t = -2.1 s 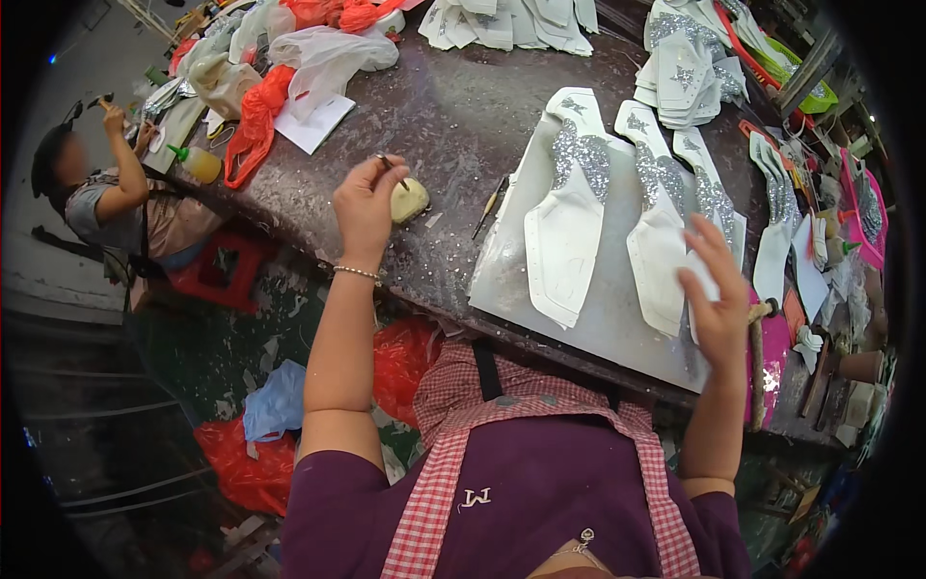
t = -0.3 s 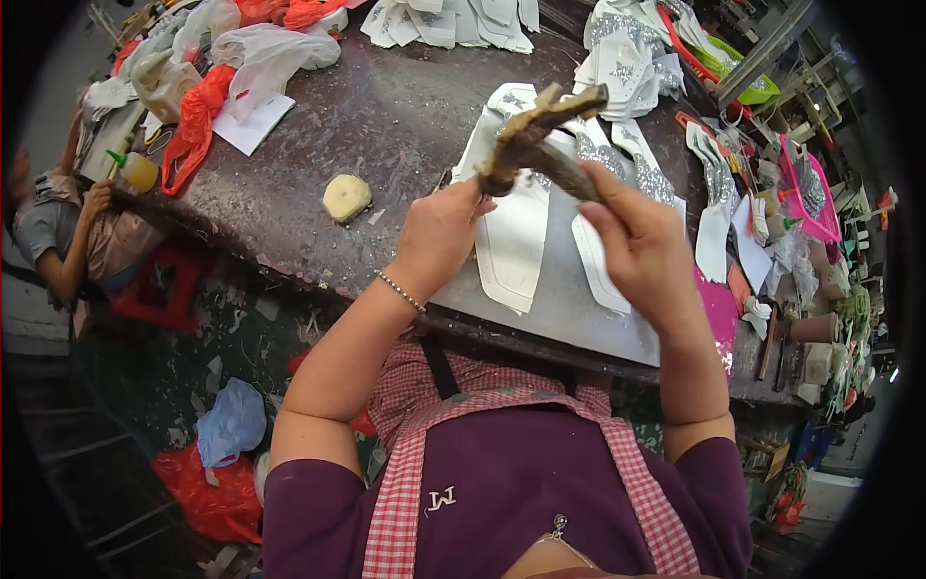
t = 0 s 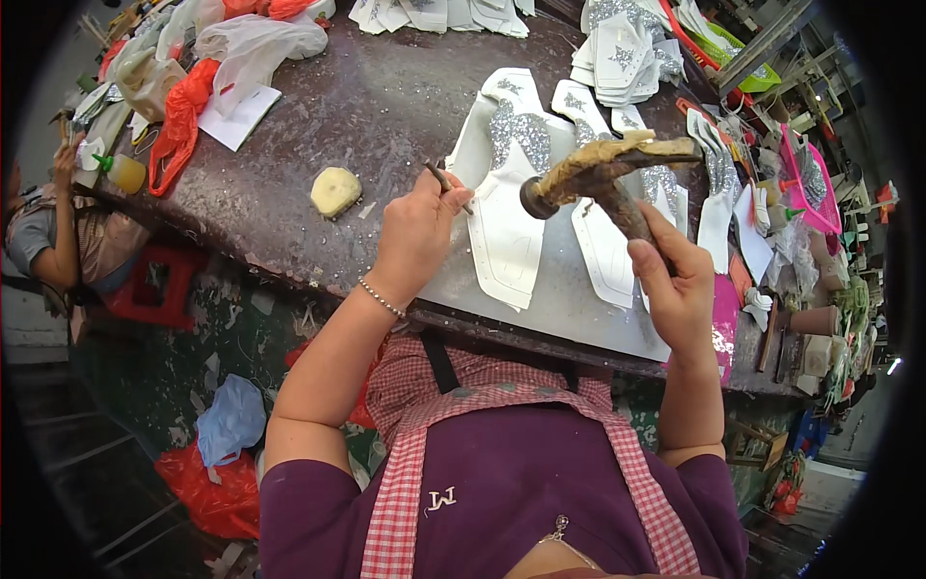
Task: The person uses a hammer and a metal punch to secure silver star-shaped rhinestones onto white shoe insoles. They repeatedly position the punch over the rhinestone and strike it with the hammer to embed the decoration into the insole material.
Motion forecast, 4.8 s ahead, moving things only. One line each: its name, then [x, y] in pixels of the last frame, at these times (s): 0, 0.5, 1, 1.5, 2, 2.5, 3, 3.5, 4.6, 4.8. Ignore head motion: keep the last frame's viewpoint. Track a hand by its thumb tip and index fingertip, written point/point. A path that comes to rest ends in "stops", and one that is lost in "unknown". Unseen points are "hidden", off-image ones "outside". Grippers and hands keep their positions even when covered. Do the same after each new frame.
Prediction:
claw hammer with tape-wrapped head: [605, 185] [795, 214] [626, 191] [776, 157] [608, 178] [669, 164] [633, 201] [720, 185] [814, 289] [596, 233]
thick dark metal hole punch: [449, 187] [490, 193] [455, 206] [464, 197] [464, 193] [472, 212] [456, 209] [478, 238] [492, 258] [504, 255]
left hand: [464, 188]/[456, 191] [491, 210]/[480, 200] [470, 208]/[462, 207] [479, 212]/[471, 211] [477, 209]/[469, 206] [485, 228]/[474, 228] [479, 225]/[470, 226] [492, 252]/[479, 246] [497, 272]/[490, 265] [500, 267]/[488, 264]
right hand: [633, 243]/[633, 203] [708, 237]/[706, 163] [638, 249]/[637, 211] [776, 240]/[757, 151] [634, 237]/[633, 194] [687, 231]/[679, 181] [643, 264]/[647, 218] [716, 263]/[707, 196] [767, 321]/[750, 245] [641, 290]/[644, 235]

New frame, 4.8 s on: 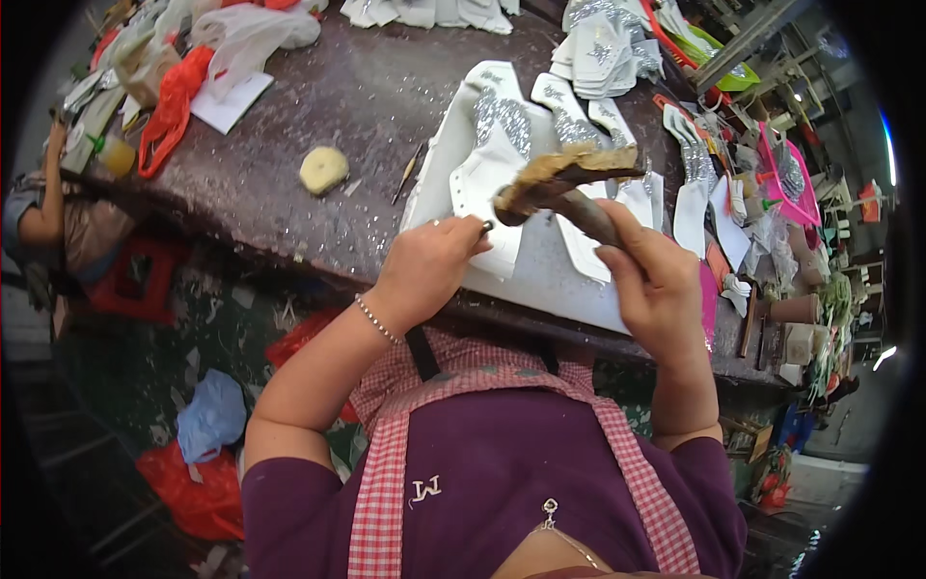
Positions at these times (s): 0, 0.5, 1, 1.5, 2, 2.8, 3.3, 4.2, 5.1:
claw hammer with tape-wrapped head: [572, 200] [606, 226] [607, 229] [638, 159] [666, 210] [648, 177] [683, 216] [680, 233] [639, 242]
thick dark metal hole punch: [483, 229] [542, 167] [536, 168] [561, 178] [541, 169] [562, 195] [553, 192] [557, 206] [545, 192]
left hand: [479, 240]/[468, 237] [551, 176]/[545, 175] [547, 177]/[538, 178] [563, 189]/[554, 182] [555, 178]/[543, 180] [562, 203]/[554, 194] [566, 204]/[549, 202] [567, 215]/[555, 213] [560, 200]/[554, 193]
right hand: [616, 254]/[617, 201] [622, 268]/[628, 239] [622, 268]/[626, 241] [685, 214]/[687, 175] [673, 257]/[674, 230] [679, 236]/[686, 202] [687, 263]/[689, 236] [686, 276]/[688, 249] [651, 282]/[655, 255]

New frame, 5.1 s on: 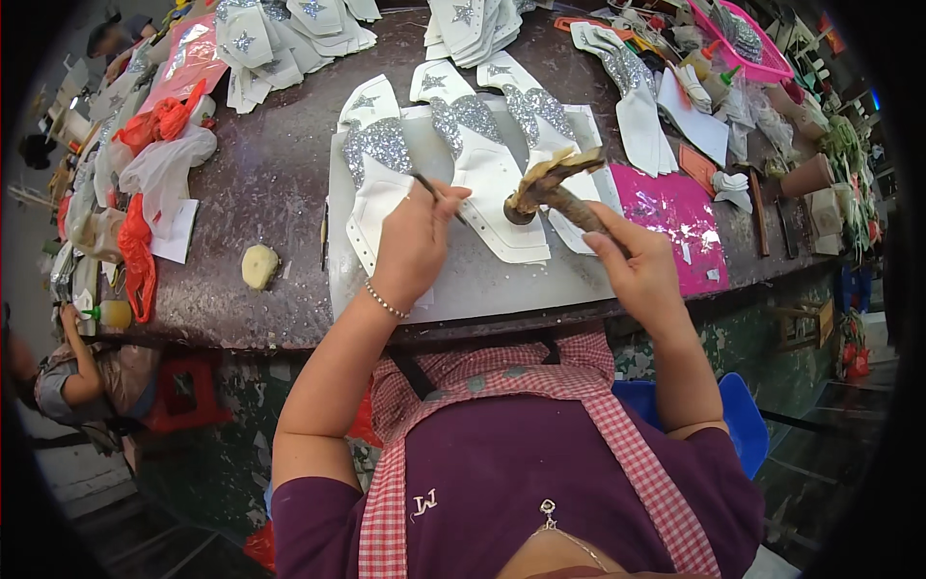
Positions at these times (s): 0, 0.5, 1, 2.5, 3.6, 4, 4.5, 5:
claw hammer with tape-wrapped head: [563, 200] [555, 205] [554, 207] [773, 206] [641, 191] [796, 149] [656, 167] [784, 170]
thick dark metal hole punch: [438, 198] [432, 215] [466, 217] [508, 227] [504, 154] [539, 155] [516, 160] [545, 167]
left hand: [455, 199]/[450, 193] [452, 217]/[446, 220] [482, 222]/[470, 223] [509, 241]/[498, 238] [518, 159]/[511, 163] [542, 174]/[531, 167] [529, 165]/[515, 166] [549, 184]/[538, 178]
right hand: [594, 238]/[589, 205] [582, 243]/[580, 211] [580, 244]/[579, 210] [762, 254]/[733, 188] [653, 235]/[652, 207] [756, 184]/[729, 152] [671, 214]/[672, 180] [731, 200]/[722, 149]

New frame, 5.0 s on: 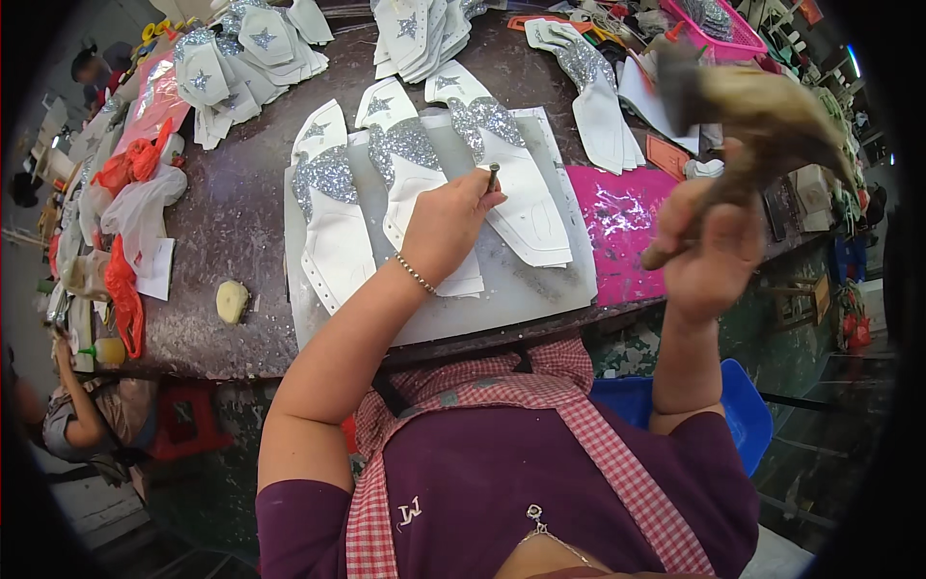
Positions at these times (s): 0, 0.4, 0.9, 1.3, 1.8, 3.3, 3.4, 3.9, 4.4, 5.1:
claw hammer with tape-wrapped head: [748, 159] [614, 162] [717, 139] [613, 167] [635, 184] [713, 183] [739, 178] [710, 187] [636, 213] [823, 272]
thick dark metal hole punch: [492, 179] [473, 180] [480, 195] [478, 183] [489, 199] [500, 209] [498, 211] [511, 210] [493, 202] [536, 231]
left hand: [498, 197]/[486, 192] [484, 188]/[475, 189] [492, 210]/[488, 206] [494, 198]/[485, 198] [504, 214]/[482, 211] [511, 220]/[495, 219] [509, 221]/[496, 220] [523, 227]/[502, 225] [511, 213]/[500, 213] [540, 245]/[522, 239]
right hand: [684, 201]/[672, 142] [634, 212]/[633, 175] [705, 201]/[699, 148] [637, 219]/[637, 181] [651, 236]/[651, 198] [707, 243]/[706, 193] [723, 240]/[721, 187] [718, 247]/[712, 194] [653, 266]/[656, 225] [760, 280]/[770, 223]

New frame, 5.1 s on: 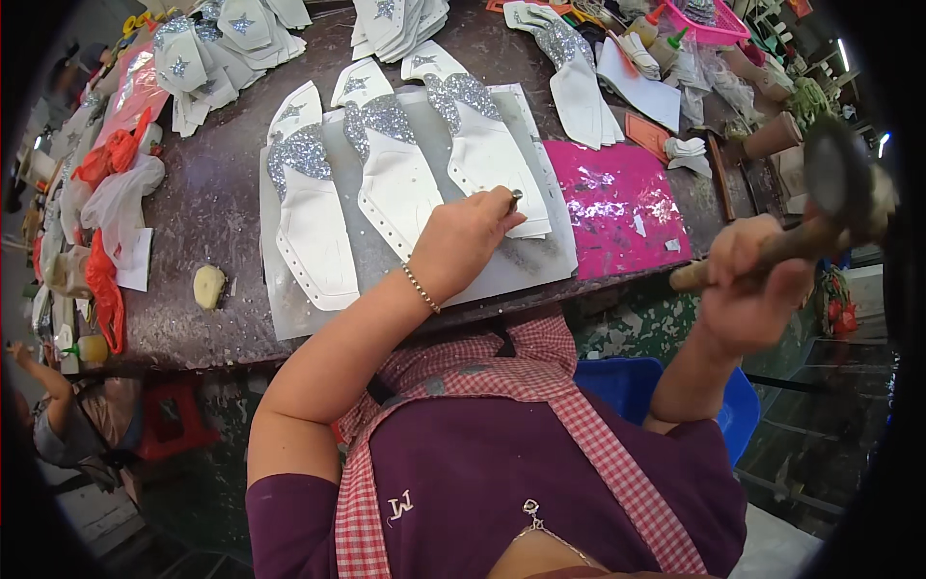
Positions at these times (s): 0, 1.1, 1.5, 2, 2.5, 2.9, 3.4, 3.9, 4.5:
claw hammer with tape-wrapped head: [813, 232] [588, 186] [774, 178] [596, 181] [517, 197] [503, 201] [494, 202] [490, 215] [376, 73]
thick dark metal hole punch: [514, 201] [465, 176] [498, 178] [374, 162] [250, 276] [247, 282] [243, 290] stops
slim brownish metal punch: hidden hidden hidden hidden [267, 244] [268, 222] [189, 278] [286, 194] [309, 179]
left hand: [519, 218]/[500, 212] [478, 186]/[465, 185] [498, 197]/[482, 191] [386, 157]/[392, 160] [264, 284]/[249, 281] [262, 231]/[255, 235] [187, 270]/[189, 272] [295, 195]/[294, 195] [316, 191]/[304, 193]
right hand: [748, 242]/[756, 183] [610, 230]/[611, 195] [740, 214]/[726, 145] [617, 227]/[618, 194] [545, 237]/[540, 203] [531, 243]/[526, 207] [523, 244]/[518, 210] [517, 256]/[512, 222] [382, 146]/[370, 97]

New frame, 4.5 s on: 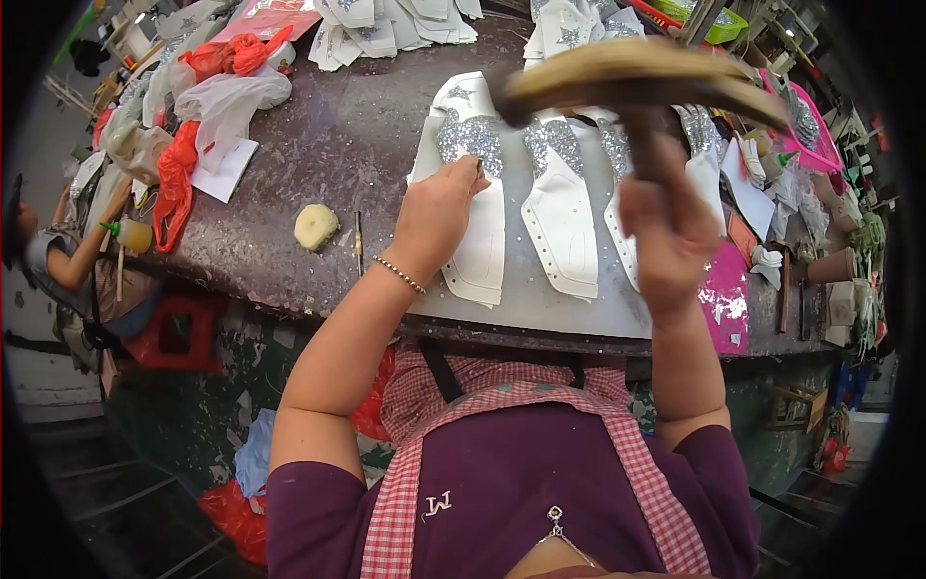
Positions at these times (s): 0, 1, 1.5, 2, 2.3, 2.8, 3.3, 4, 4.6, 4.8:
claw hammer with tape-wrapped head: [642, 123] [530, 145] [578, 165] [620, 170] [672, 204] [732, 169] [675, 175] [672, 181] [714, 167] [679, 193]
slim brownish metal punch: [477, 168] [475, 188] [451, 201] [437, 187] [545, 162] [549, 173] [541, 181] [537, 187] [561, 198] [536, 184]
left hand: [480, 182]/[467, 178] [469, 191]/[461, 193] [463, 205]/[454, 205] [464, 190]/[458, 200] [550, 169]/[539, 171] [556, 179]/[545, 179] [548, 181]/[539, 185] [551, 188]/[538, 191] [561, 208]/[553, 206] [552, 190]/[544, 196]
right hand: [629, 185]/[622, 136] [588, 190]/[582, 146] [610, 218]/[609, 183] [646, 224]/[646, 187] [681, 256]/[680, 227] [726, 225]/[722, 188] [689, 224]/[691, 195] [686, 230]/[690, 200] [702, 229]/[713, 183] [702, 243]/[706, 215]

